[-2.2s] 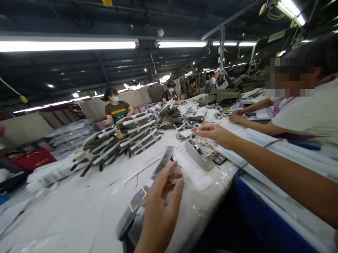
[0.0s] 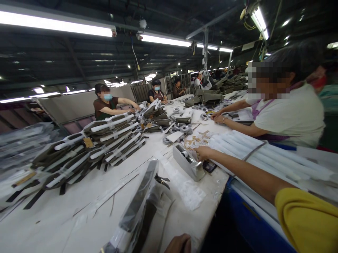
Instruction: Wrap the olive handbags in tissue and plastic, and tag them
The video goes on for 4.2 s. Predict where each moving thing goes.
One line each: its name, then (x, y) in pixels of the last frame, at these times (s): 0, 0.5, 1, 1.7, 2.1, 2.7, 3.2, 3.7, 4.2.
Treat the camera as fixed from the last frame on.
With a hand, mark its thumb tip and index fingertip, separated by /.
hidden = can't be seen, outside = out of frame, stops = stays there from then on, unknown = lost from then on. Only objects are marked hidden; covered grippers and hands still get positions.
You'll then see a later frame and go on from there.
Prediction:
olive handbag with wrapped strap and gold buckle: (144, 212) (144, 212) (144, 212) (144, 212) (144, 212) (144, 212) (138, 224) (127, 241) outside
brown and white hang tag with string: (192, 153) (199, 137) (199, 210) outside outside outside outside outside outside
right hand: (197, 160)/(196, 153) (197, 136)/(202, 140) (196, 203)/(190, 196) outside/(178, 240) outside outside outside outside outside

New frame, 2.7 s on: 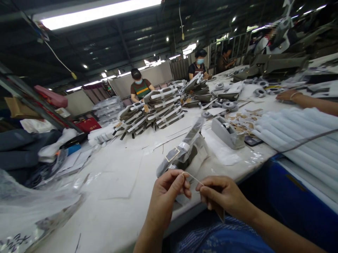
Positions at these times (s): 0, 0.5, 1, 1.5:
olive handbag with wrapped strap and gold buckle: (186, 157) (178, 165) (175, 164) (174, 168)
brown and white hang tag with string: (217, 207) (192, 184) (189, 183) (189, 178)
left hand: (183, 176)/(187, 177) (169, 163)/(171, 163) (165, 160)/(168, 153) (155, 162)/(156, 151)
right hand: (198, 188)/(196, 192) (177, 167)/(176, 171) (174, 167)/(172, 162) (180, 177)/(180, 176)

